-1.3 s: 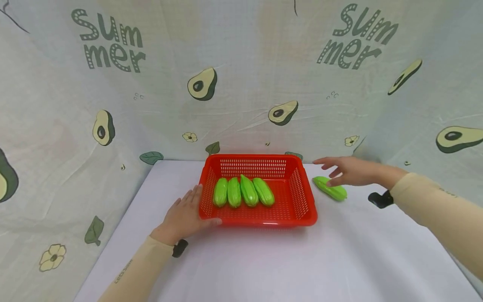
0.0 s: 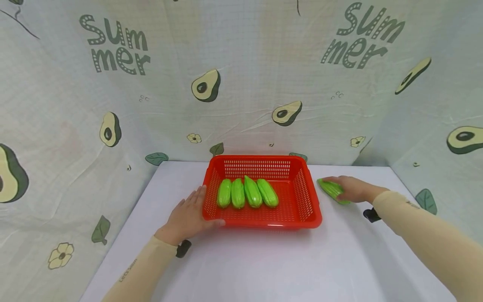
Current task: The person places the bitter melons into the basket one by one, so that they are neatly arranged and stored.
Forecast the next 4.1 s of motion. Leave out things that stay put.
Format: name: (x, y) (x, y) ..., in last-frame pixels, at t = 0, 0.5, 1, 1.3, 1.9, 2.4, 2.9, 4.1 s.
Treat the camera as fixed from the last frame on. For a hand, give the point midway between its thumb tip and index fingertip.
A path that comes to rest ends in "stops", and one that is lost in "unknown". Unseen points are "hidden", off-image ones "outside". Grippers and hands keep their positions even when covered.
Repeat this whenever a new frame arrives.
green bitter melon: (334, 191) (336, 192) (347, 190) (349, 176) (314, 162) (289, 175) (284, 186) (282, 195)
right hand: (333, 192) (335, 192) (344, 189) (347, 176) (312, 162) (286, 176) (280, 187) (281, 194)

